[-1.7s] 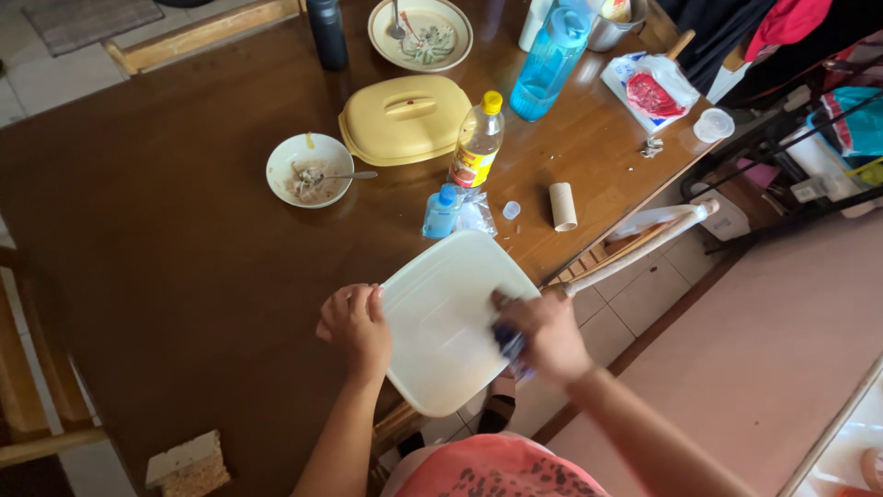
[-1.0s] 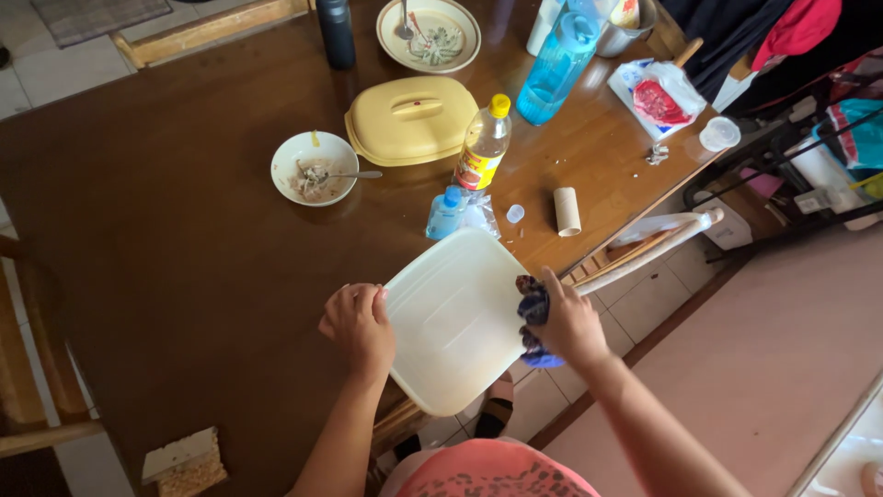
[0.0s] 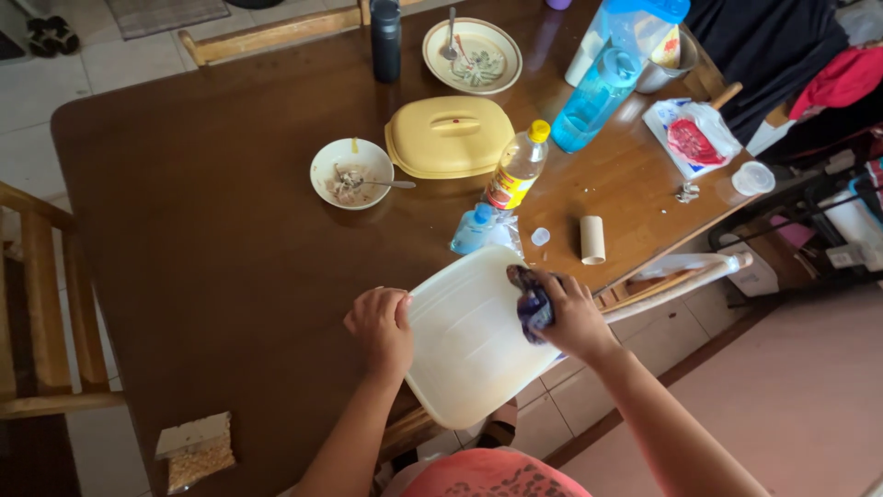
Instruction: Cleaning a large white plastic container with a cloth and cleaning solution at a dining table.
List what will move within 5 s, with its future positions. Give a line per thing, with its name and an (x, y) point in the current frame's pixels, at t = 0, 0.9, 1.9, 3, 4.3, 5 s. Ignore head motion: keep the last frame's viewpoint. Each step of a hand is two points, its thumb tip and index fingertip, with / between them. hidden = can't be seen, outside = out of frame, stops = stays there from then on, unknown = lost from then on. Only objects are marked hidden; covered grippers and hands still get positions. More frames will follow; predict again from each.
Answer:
dark blue patterned cloth: (533, 304) (423, 322) (399, 359) (525, 331) (452, 402) (520, 390)
left hand: (408, 298)/(406, 296) (332, 332)/(351, 317) (358, 338)/(368, 327) (403, 358)/(373, 326) (407, 361)/(370, 328) (386, 387)/(358, 349)
right hand: (531, 325)/(533, 266) (399, 386)/(371, 342) (390, 384)/(387, 330) (492, 368)/(476, 326) (459, 430)/(458, 367) (504, 374)/(521, 336)

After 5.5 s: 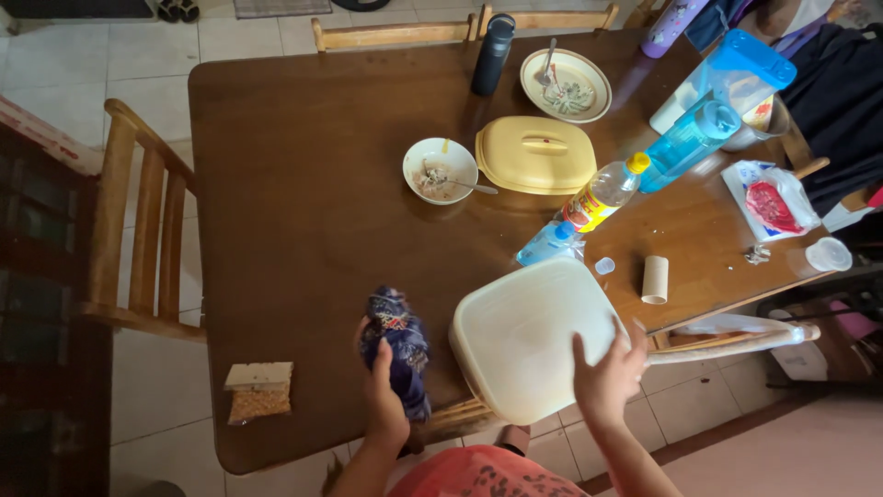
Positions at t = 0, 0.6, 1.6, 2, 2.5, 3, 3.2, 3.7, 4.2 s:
large white plastic container: (534, 340) (546, 347) (575, 373) (569, 369) (588, 361) (581, 354) (582, 355) stops
dark blue patterned cloth: (396, 348) (470, 295) (576, 288) (540, 283) (555, 295) (568, 302) (579, 301) (606, 273) (620, 252)
left hand: (390, 343)/(384, 317) (467, 285)/(468, 264) (593, 296)/(614, 265) (548, 287)/(553, 261) (566, 336)/(597, 313) (581, 353)/(616, 326) (592, 346)/(625, 314) (635, 299)/(663, 270) (654, 269)/(669, 252)
right hand: (570, 338)/(608, 314) (611, 362)/(634, 351) (639, 397)/(642, 381) (649, 391)/(645, 376) (658, 375)/(654, 360) (657, 347)/(643, 337) (656, 343)/(644, 333) (666, 345)/(652, 346) (666, 345)/(654, 349)

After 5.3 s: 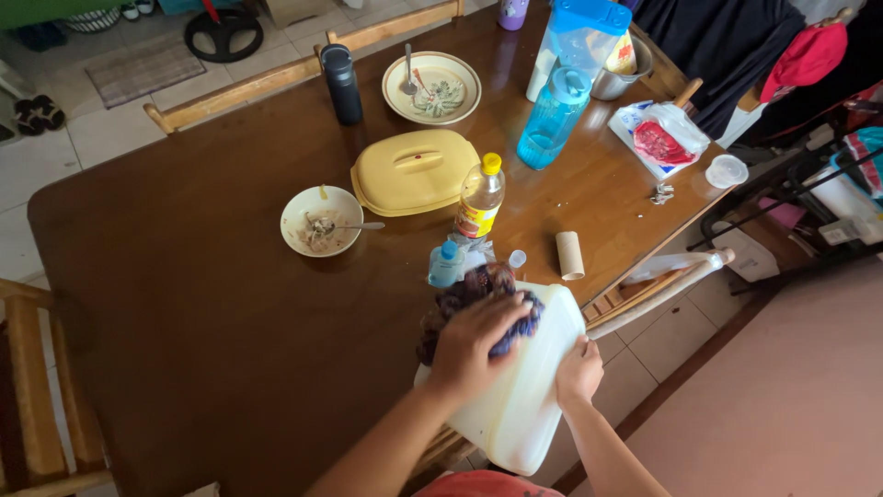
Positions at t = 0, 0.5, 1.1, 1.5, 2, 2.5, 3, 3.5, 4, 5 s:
dark blue patterned cloth: (479, 309) (465, 285) (382, 327) (462, 311) (427, 444) (389, 403) (441, 336) (451, 345) (444, 382) (404, 461)
left hand: (515, 341)/(523, 307) (475, 293)/(461, 264) (384, 337)/(378, 314) (489, 350)/(509, 330) outside/(468, 487) (398, 396)/(387, 379) (527, 304)/(519, 286) (533, 366)/(526, 352) (503, 444)/(503, 423) (379, 428)/(387, 428)

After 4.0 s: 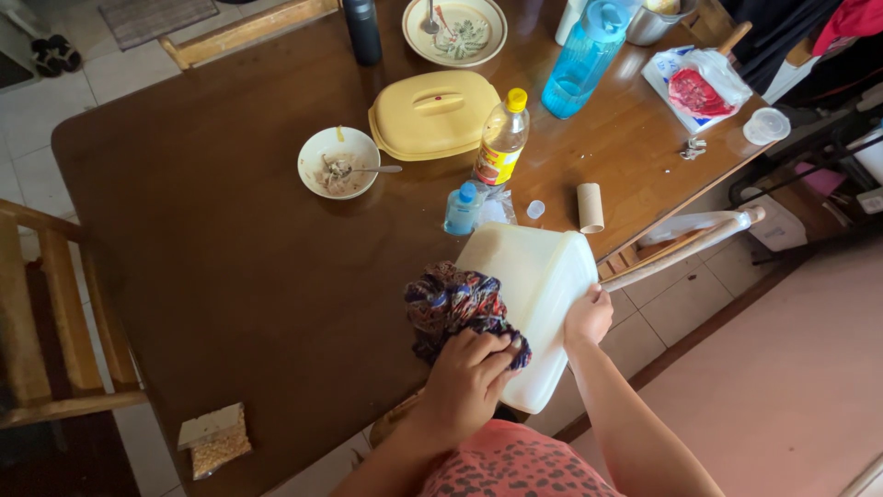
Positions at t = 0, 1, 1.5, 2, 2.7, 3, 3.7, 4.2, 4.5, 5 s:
large white plastic container: (524, 306) (517, 308) (508, 312) (474, 324) (389, 312) (381, 305) (374, 309) (372, 310) (386, 314) (386, 304)
dark blue patterned cloth: (459, 312) (416, 388) (397, 383) (390, 419) (390, 419) (390, 419) (447, 393) (434, 397) (449, 388) (396, 416)
left hand: (515, 371)/(516, 351) (393, 355)/(400, 357) (489, 348)/(458, 347) (414, 358)/(396, 368) (336, 378)/(342, 402) (326, 380)/(360, 380) (355, 409)/(344, 389) (331, 405)/(339, 398) (365, 417)/(369, 411) (363, 372)/(322, 350)
right hand: (598, 286)/(589, 288) (598, 296)/(588, 298) (597, 294)/(584, 298) (560, 280)/(560, 287) (425, 233)/(436, 233) (477, 297)/(476, 302) (479, 375)/(469, 359) (461, 342)/(463, 334) (461, 341)/(487, 329) (405, 400)/(417, 374)

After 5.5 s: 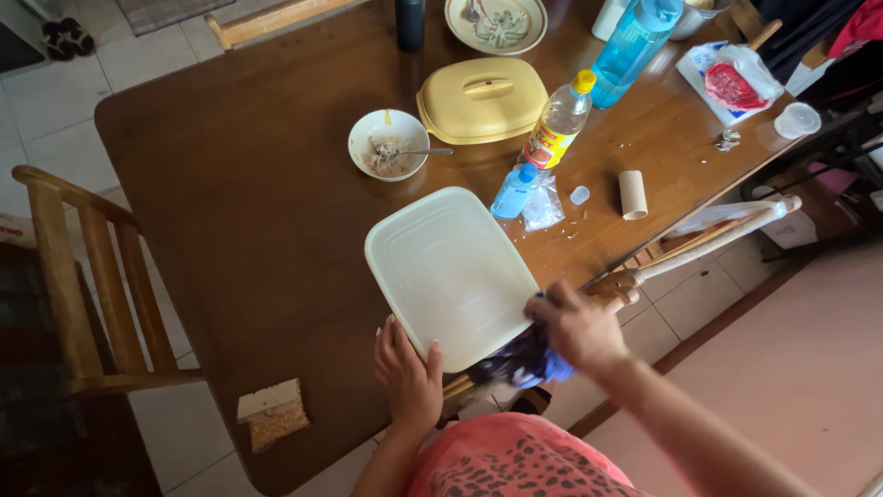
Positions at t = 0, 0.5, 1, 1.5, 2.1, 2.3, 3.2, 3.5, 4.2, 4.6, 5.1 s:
large white plastic container: (453, 279) (454, 279) (452, 280) (451, 282) (456, 284) (455, 284) (459, 275) (466, 262) (471, 278) (459, 281) (428, 292)
dark blue patterned cloth: (524, 353) (530, 330) (538, 316) (524, 301) (529, 275) (524, 273) (548, 323) (568, 295) (544, 258) (500, 244) (497, 289)
left hand: (436, 347)/(394, 322) (437, 348)/(396, 319) (436, 350)/(396, 321) (433, 352)/(393, 326) (438, 354)/(397, 323) (439, 354)/(398, 323) (441, 359)/(441, 358) (473, 348)/(471, 348) (499, 310)/(483, 301) (472, 308)/(457, 319) (435, 336)/(416, 349)
right hand: (544, 324)/(527, 313) (509, 266)/(508, 262) (475, 219)/(482, 201) (515, 278)/(527, 258) (466, 199)/(460, 186) (462, 200)/(472, 179) (543, 295)/(537, 295) (547, 250)/(551, 258) (493, 259)/(496, 245) (485, 222)/(487, 204) (488, 267)/(482, 264)

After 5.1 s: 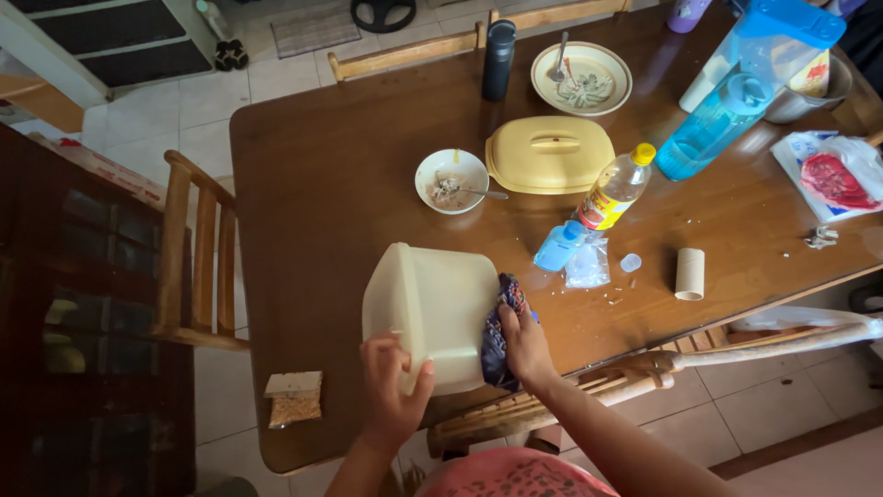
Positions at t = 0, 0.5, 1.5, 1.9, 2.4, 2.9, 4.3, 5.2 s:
large white plastic container: (430, 318) (436, 339) (425, 381) (409, 381) (404, 368) (401, 370) (391, 299) (412, 274)
dark blue patterned cloth: (504, 331) (507, 340) (482, 340) (458, 323) (465, 323) (467, 323) (477, 340) (450, 327)
left hand: (427, 360)/(406, 367) (432, 306)/(402, 305) (383, 376)/(359, 367) (366, 375)/(348, 364) (353, 368)/(336, 357) (347, 366)/(332, 355) (313, 254)/(312, 264) (365, 256)/(355, 249)
right hand: (504, 309)/(503, 305) (513, 347)/(511, 302) (446, 323)/(434, 280) (425, 388)/(409, 311) (429, 284)/(429, 261) (432, 275)/(431, 273) (472, 280)/(435, 289) (428, 315)/(473, 277)

